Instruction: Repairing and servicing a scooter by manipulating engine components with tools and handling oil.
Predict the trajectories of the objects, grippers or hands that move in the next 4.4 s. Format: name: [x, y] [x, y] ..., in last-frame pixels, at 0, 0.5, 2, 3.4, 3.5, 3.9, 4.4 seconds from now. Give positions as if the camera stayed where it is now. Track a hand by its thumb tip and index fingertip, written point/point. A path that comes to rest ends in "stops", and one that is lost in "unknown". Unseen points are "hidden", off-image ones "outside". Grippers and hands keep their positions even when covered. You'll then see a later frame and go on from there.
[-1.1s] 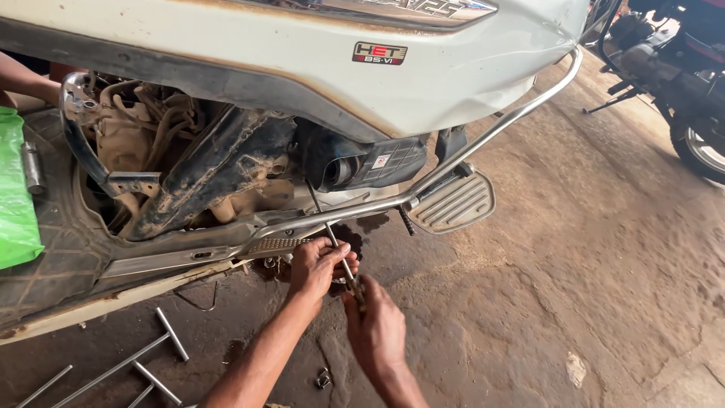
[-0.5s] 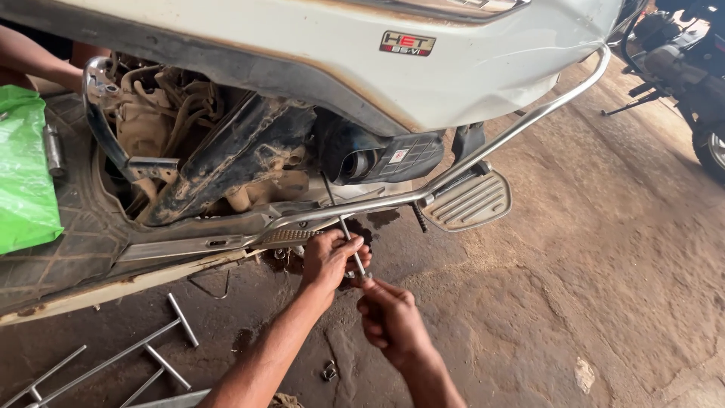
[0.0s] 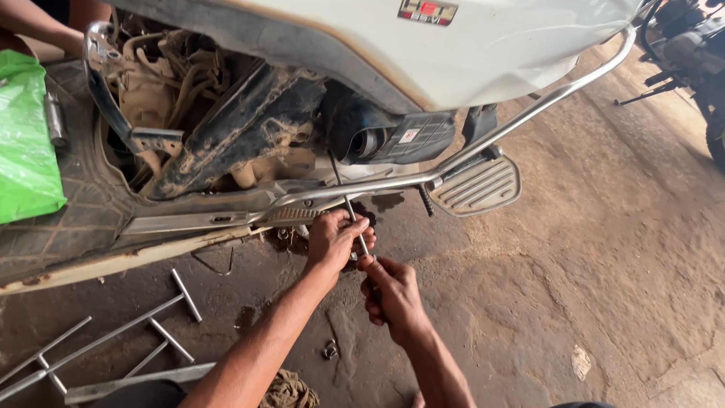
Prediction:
long screwdriver with black and amber handle: [358, 232] [369, 235] [413, 260] [424, 236] [425, 236] [416, 233] [413, 230]
left hand: [365, 219]/[365, 223] [360, 268]/[355, 289] [383, 320]/[383, 324] [363, 117]/[377, 125] [363, 118]/[377, 125] [369, 115]/[382, 124] [385, 104]/[384, 120]
right hand: [367, 258]/[359, 272] [384, 267]/[384, 284] [443, 303]/[440, 310] [448, 286]/[435, 285] [448, 286]/[435, 285] [434, 292]/[428, 290] [431, 273]/[413, 280]

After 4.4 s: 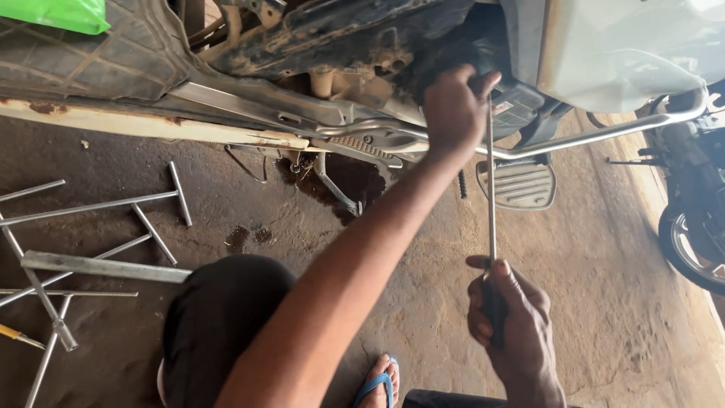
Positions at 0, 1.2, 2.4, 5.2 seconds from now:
long screwdriver with black and amber handle: [492, 215] [509, 199] [540, 185] [541, 185]
left hand: [498, 78]/[483, 95] [511, 105]/[495, 75] [542, 165]/[539, 173] [548, 163]/[543, 167]
right hand: [504, 262]/[470, 264] [515, 225]/[491, 227] [568, 221]/[530, 211] [569, 217]/[534, 205]

